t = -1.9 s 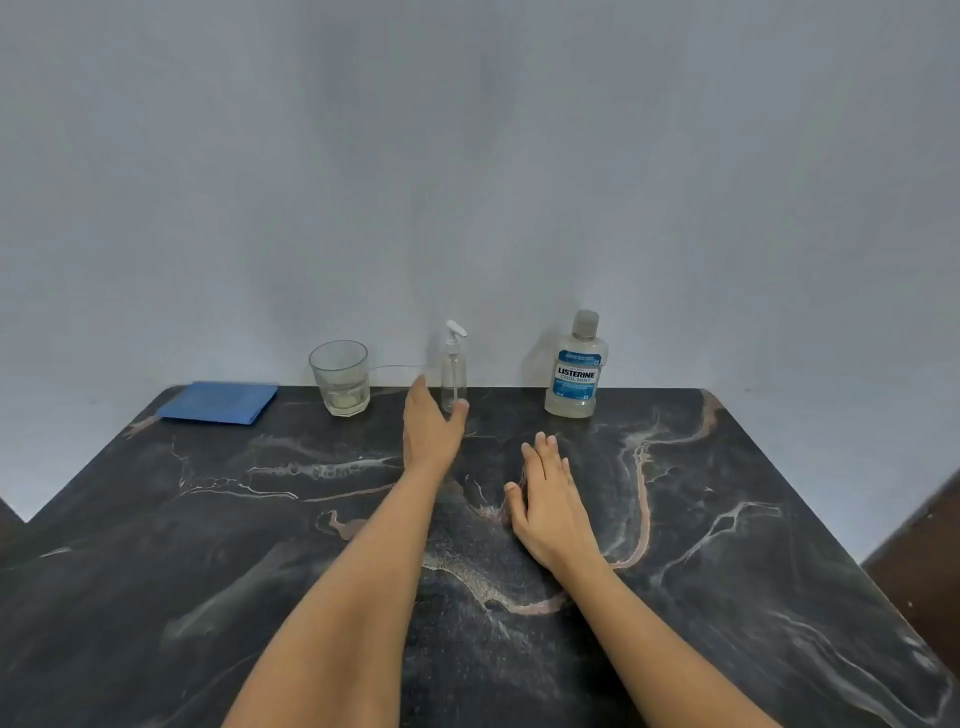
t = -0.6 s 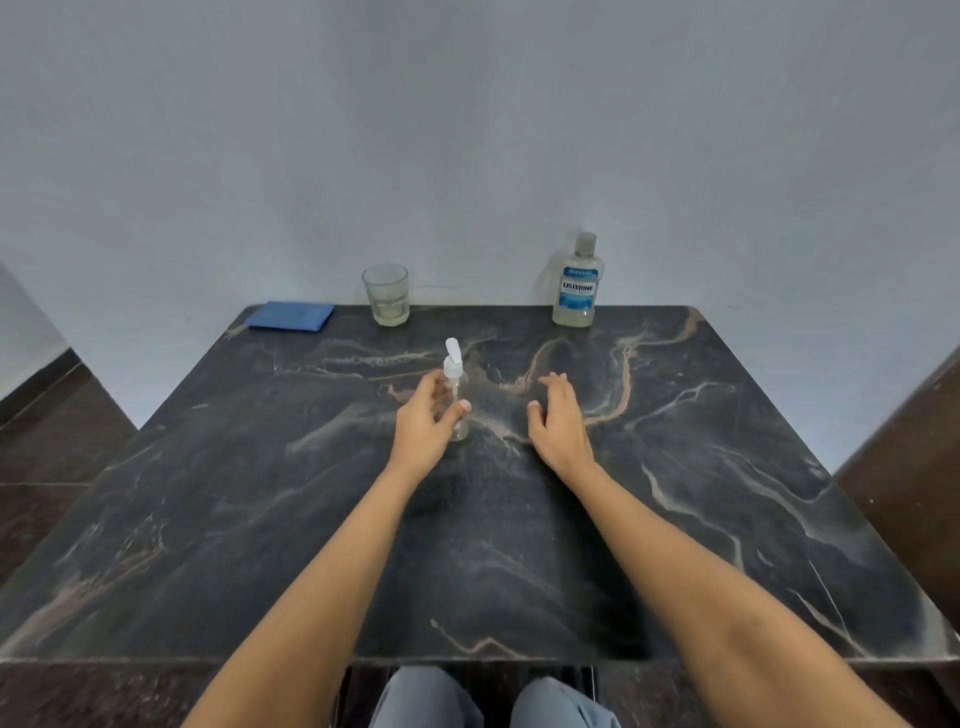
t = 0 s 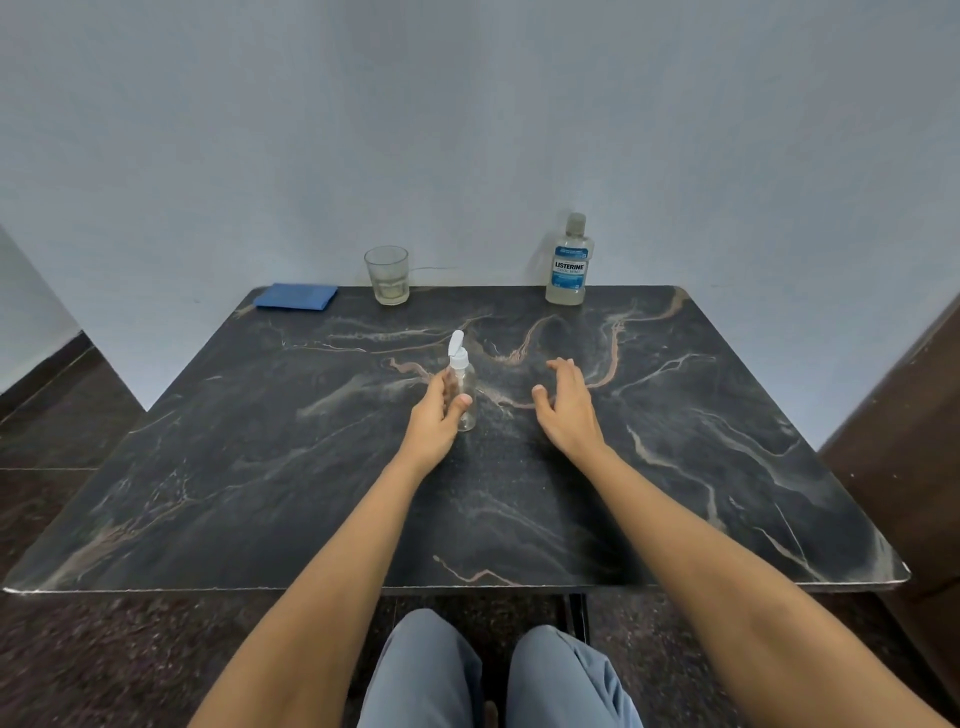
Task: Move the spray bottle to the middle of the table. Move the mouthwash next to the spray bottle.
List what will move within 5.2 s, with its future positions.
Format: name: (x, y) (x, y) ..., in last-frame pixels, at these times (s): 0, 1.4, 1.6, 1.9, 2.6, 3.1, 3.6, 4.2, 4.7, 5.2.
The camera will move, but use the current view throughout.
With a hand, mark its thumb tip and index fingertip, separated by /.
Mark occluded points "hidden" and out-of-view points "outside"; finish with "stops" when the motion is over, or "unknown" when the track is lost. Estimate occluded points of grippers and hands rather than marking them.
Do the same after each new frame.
white pump nozzle with tube: (458, 351) (457, 353) (457, 353) (457, 353) (457, 353) (457, 353) (461, 356) (458, 359) (452, 355) (520, 279)
Listerine mouthwash bottle: (569, 269) (569, 267) (561, 270) (573, 302) (615, 380) stops
translucent mouthwash cap: (576, 224) (575, 225) (568, 227) (576, 256) (626, 323) stops
left hand: (465, 397)/(457, 375) (542, 373)/(541, 364) (542, 374)/(541, 366) (541, 369)/(544, 369) (500, 427)/(504, 440) (479, 409)/(430, 376) (477, 408)/(459, 382) (473, 418)/(460, 398) (474, 418)/(460, 394) (474, 416)/(451, 394)
right hand: (540, 386)/(549, 365) (563, 284)/(577, 270) (557, 287)/(566, 275) (570, 317)/(576, 296) (608, 403)/(615, 372) (523, 401)/(536, 377) (450, 372)/(461, 361) (464, 370)/(456, 355) (453, 366)/(452, 343) (507, 299)/(518, 295)

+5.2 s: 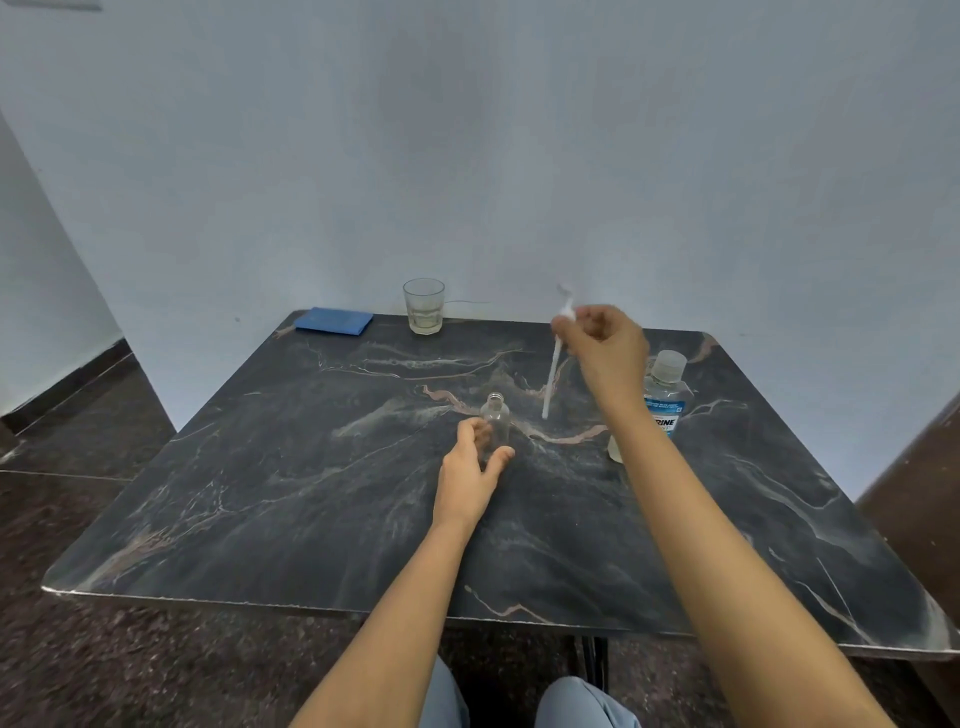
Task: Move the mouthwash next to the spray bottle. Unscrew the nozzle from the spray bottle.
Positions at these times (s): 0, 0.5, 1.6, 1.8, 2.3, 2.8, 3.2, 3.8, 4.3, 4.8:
white pump nozzle with tube: (566, 315) (542, 439) stops
Listerine mouthwash bottle: (663, 414) (663, 414) (663, 414) (663, 414) (643, 447) (626, 461) stops
left hand: (509, 447)/(486, 424) (507, 456)/(481, 426) (525, 425)/(503, 403) (586, 423)/(564, 393) (645, 467)/(607, 415) (631, 475)/(630, 451) (638, 485)/(635, 466) (639, 488)/(633, 464) (637, 495)/(633, 471) (644, 498)/(634, 474)
right hand: (551, 333)/(562, 330) (537, 441)/(548, 447) (572, 391)/(586, 386) (632, 347)/(660, 327) (638, 384)/(652, 369) (590, 378)/(646, 404) (612, 385)/(647, 401) (611, 374)/(647, 404) (609, 395)/(637, 404) (669, 371)/(637, 354)

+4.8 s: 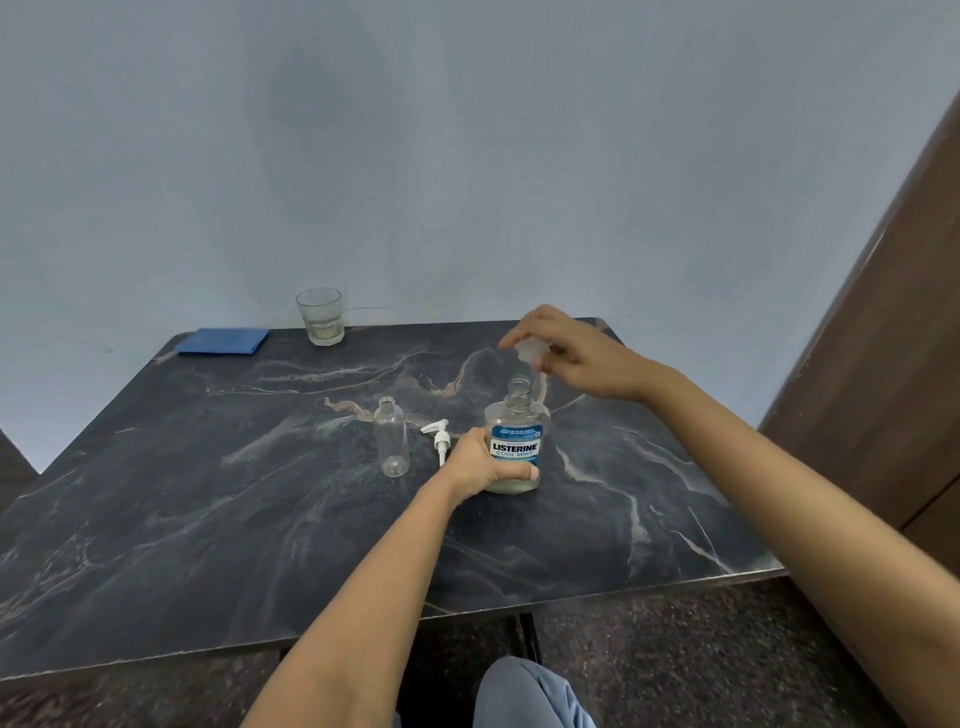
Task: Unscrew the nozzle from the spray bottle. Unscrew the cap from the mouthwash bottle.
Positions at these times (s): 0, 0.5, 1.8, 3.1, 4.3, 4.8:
small clear spray bottle: (391, 438) (391, 438) (382, 452) stops
Listerine mouthwash bottle: (514, 446) (516, 448) (470, 441) (441, 429) (438, 423) (438, 420)
translucent mouthwash cap: (533, 351) (570, 446) (554, 468) stops
left hand: (538, 478)/(530, 457) (535, 478)/(514, 420) (407, 464)/(384, 444) stops
right hand: (540, 356)/(511, 344) (566, 450)/(580, 441) (472, 459)/(476, 419) (458, 442)/(454, 403) (462, 427)/(453, 384) (464, 424)/(452, 381)

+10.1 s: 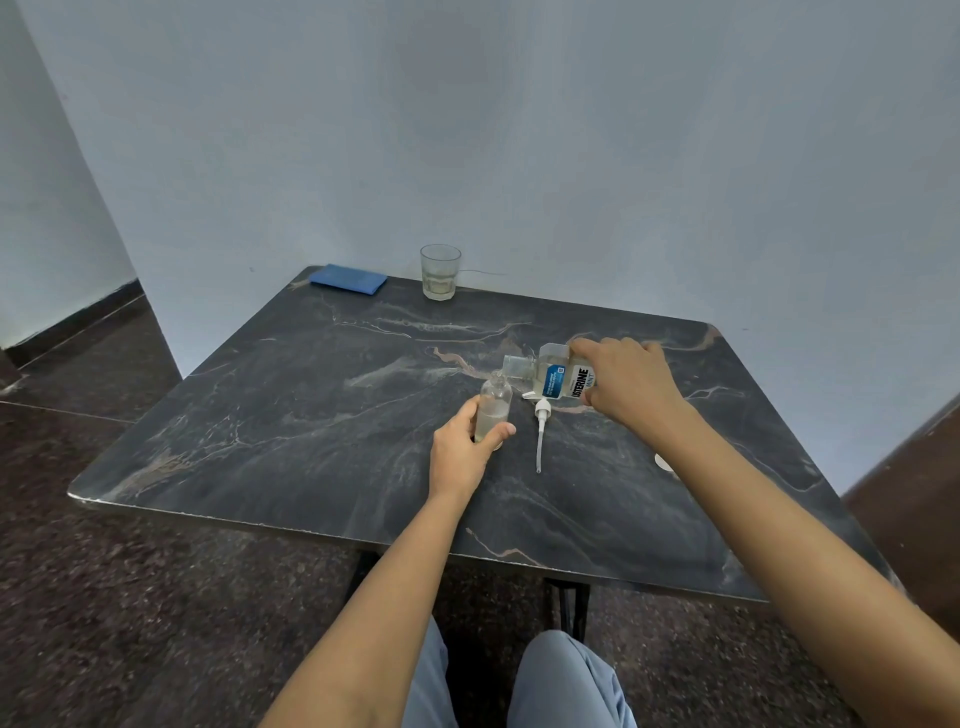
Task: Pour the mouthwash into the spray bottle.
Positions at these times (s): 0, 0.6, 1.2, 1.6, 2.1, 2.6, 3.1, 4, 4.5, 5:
Listerine mouthwash bottle: (566, 377) (564, 377) (564, 377) (563, 376) (564, 375) (563, 374) (563, 374) (565, 378) (567, 401) (627, 389)
right hand: (578, 386)/(571, 346) (578, 387)/(570, 347) (580, 385)/(570, 346) (582, 384)/(570, 345) (586, 381)/(570, 346) (588, 376)/(570, 344) (589, 374)/(571, 343) (582, 388)/(573, 349) (567, 419)/(572, 385) (605, 399)/(627, 376)

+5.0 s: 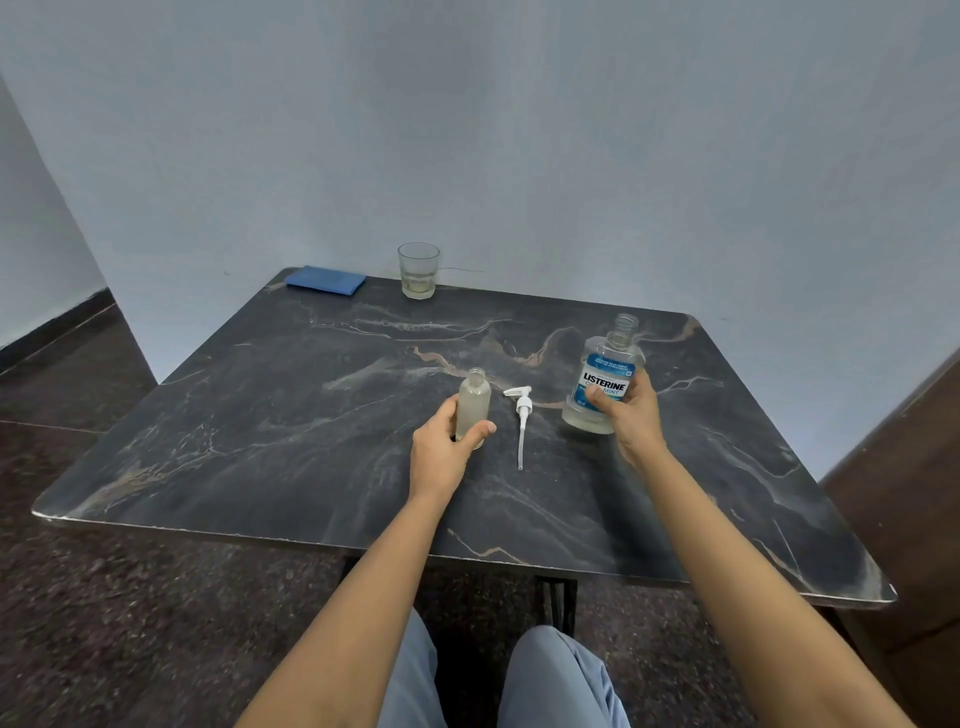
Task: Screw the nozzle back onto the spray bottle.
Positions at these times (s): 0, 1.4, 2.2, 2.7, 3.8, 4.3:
white pump nozzle with tube: (523, 407) (546, 298) (494, 315) (478, 354) (479, 364) (481, 365)
right hand: (585, 394)/(606, 369) (548, 306)/(544, 288) (498, 330)/(495, 311) (490, 371)/(478, 351) (504, 374)/(512, 348) (507, 386)/(509, 357)

